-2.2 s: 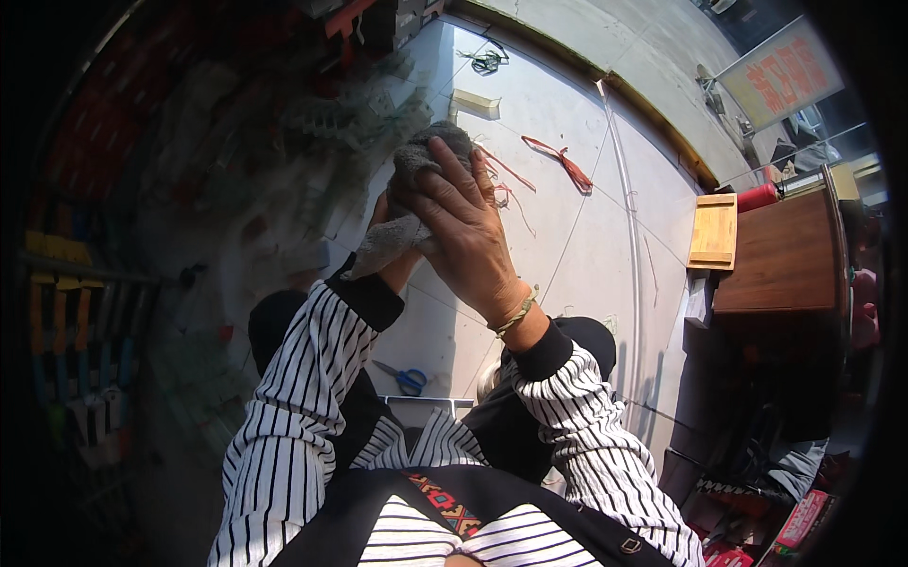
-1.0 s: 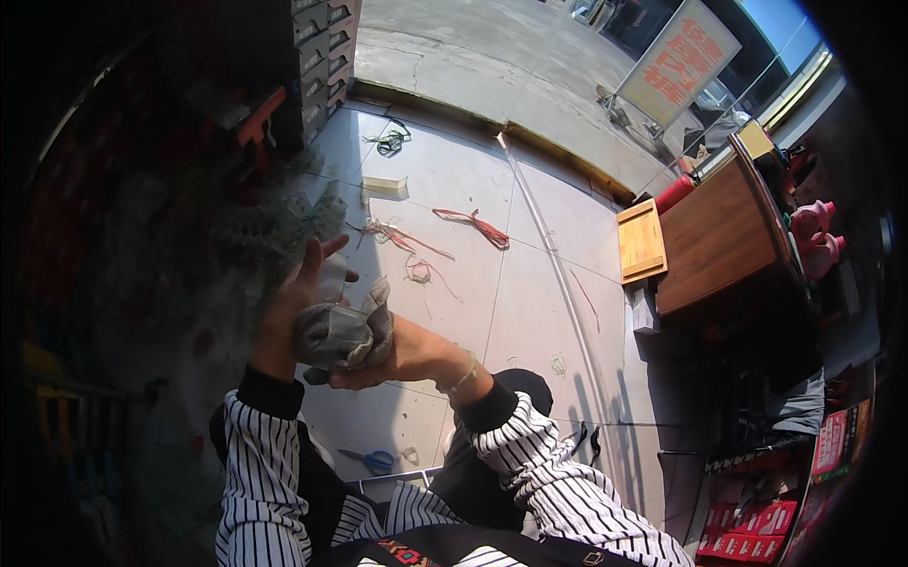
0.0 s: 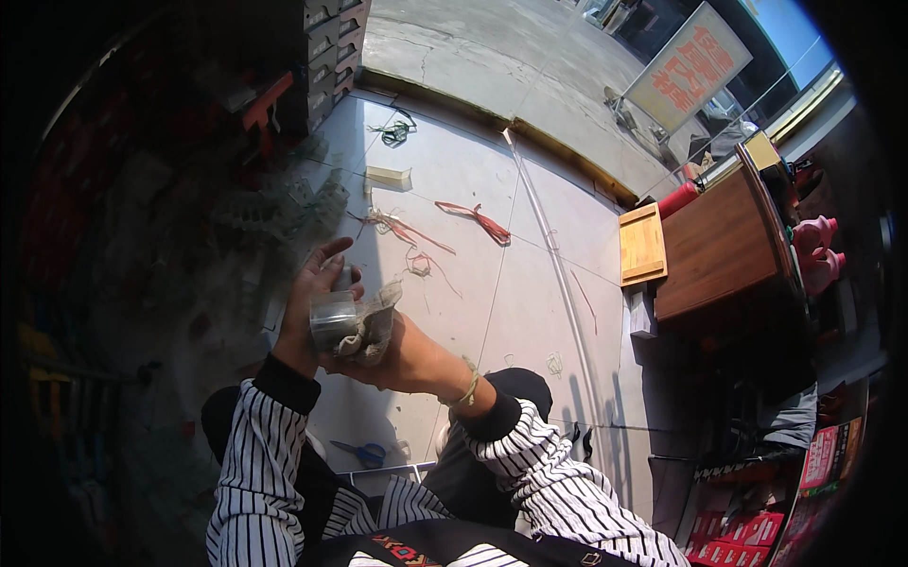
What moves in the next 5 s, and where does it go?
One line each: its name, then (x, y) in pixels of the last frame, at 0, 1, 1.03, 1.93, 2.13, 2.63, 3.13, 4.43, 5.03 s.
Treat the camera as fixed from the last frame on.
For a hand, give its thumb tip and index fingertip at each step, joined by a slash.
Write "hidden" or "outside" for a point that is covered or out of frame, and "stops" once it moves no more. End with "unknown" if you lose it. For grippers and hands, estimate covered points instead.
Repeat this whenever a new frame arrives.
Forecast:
grey cleaning cloth: (366, 329) (406, 287) (405, 285) (417, 263) (425, 270) (429, 262) (410, 267) (423, 257) (415, 280)
clear plastic shelf divider: (336, 301) (371, 251) (370, 252) (315, 246) (303, 251) (317, 253) (346, 272) (313, 254) (319, 258)
left hand: (339, 253)/(350, 241) (365, 263)/(368, 244) (370, 268)/(377, 252) (349, 267)/(356, 251) (356, 270)/(360, 260) (369, 279)/(379, 263) (391, 312)/(400, 301) (363, 269)/(362, 260) (371, 281)/(375, 273)
right hand: (331, 370)/(338, 338) (356, 287)/(364, 283) (354, 290)/(362, 281) (395, 275)/(393, 252) (394, 282)/(398, 239) (425, 252)/(425, 229) (401, 260)/(408, 249) (391, 274)/(396, 253) (371, 301)/(374, 263)

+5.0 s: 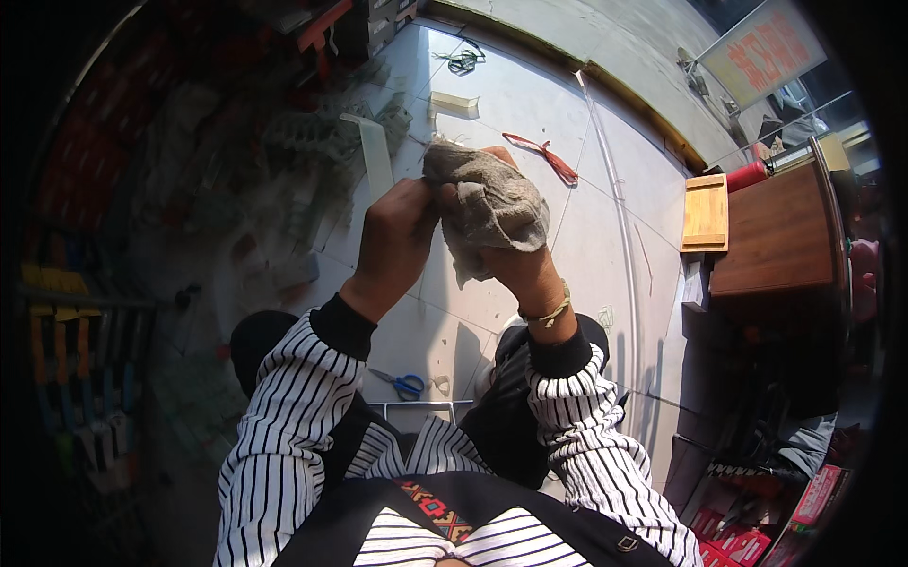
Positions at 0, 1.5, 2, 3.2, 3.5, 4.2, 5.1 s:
grey cleaning cloth: (490, 201) (449, 174) (468, 175) (461, 169) (459, 178) (540, 166) (515, 158)
clear plastic shelf divider: (383, 170) (350, 127) (421, 126) (452, 185) (446, 184) (463, 222) (439, 229)
left hand: (439, 200)/(444, 191) (326, 119)/(347, 99) (353, 118)/(425, 145) (439, 190)/(425, 215) (416, 169)/(412, 208) (422, 189)/(428, 171) (445, 255)/(429, 257)
right hand: (438, 220)/(446, 178) (480, 165)/(456, 150) (467, 143)/(437, 146) (437, 161)/(425, 162) (440, 160)/(427, 165) (525, 143)/(524, 135) (565, 147)/(518, 130)

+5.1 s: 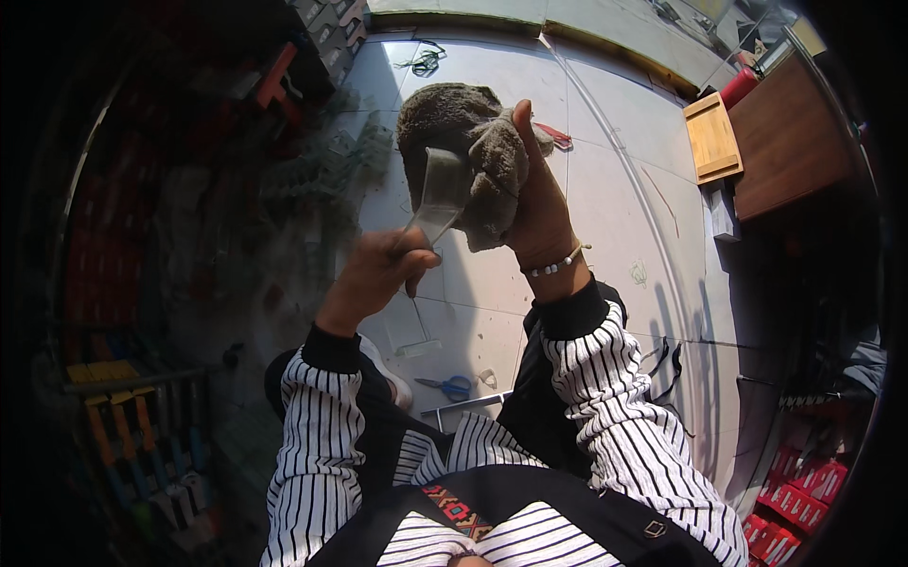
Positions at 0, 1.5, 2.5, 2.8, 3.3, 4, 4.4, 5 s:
grey cleaning cloth: (465, 145) (449, 163) (480, 157) (434, 201) (422, 191) (546, 182) (493, 205) (412, 164)
clear plastic shelf divider: (423, 234) (430, 286) (440, 253) (397, 247) (324, 238) (386, 255) (370, 246) hidden
left hand: (434, 257)/(422, 262) (449, 261)/(456, 250) (456, 259)/(454, 232) (422, 253)/(423, 237) (417, 254)/(406, 234) (420, 238)/(406, 251) (397, 218)/(395, 238) (396, 197)/(413, 189)
right hand: (508, 116)/(461, 116) (409, 186)/(408, 159) (461, 123)/(445, 149) (440, 181)/(413, 174) (395, 205)/(405, 217) (613, 101)/(585, 97) (515, 205)/(519, 166) (406, 214)/(394, 183)

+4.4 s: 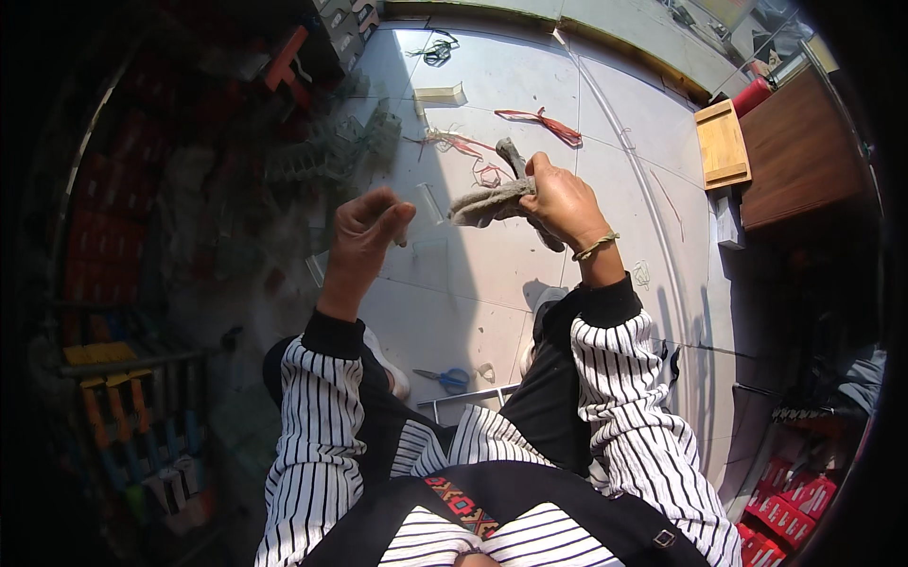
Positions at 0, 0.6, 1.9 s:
grey cleaning cloth: (504, 198) (427, 153) (441, 168)
clear plastic shelf divider: (380, 234) hidden (459, 278)
left hand: (409, 207)/(406, 227) (409, 186)/(426, 178) (450, 200)/(452, 187)
right hand: (527, 200)/(532, 161) (419, 203)/(409, 171) (445, 134)/(444, 145)

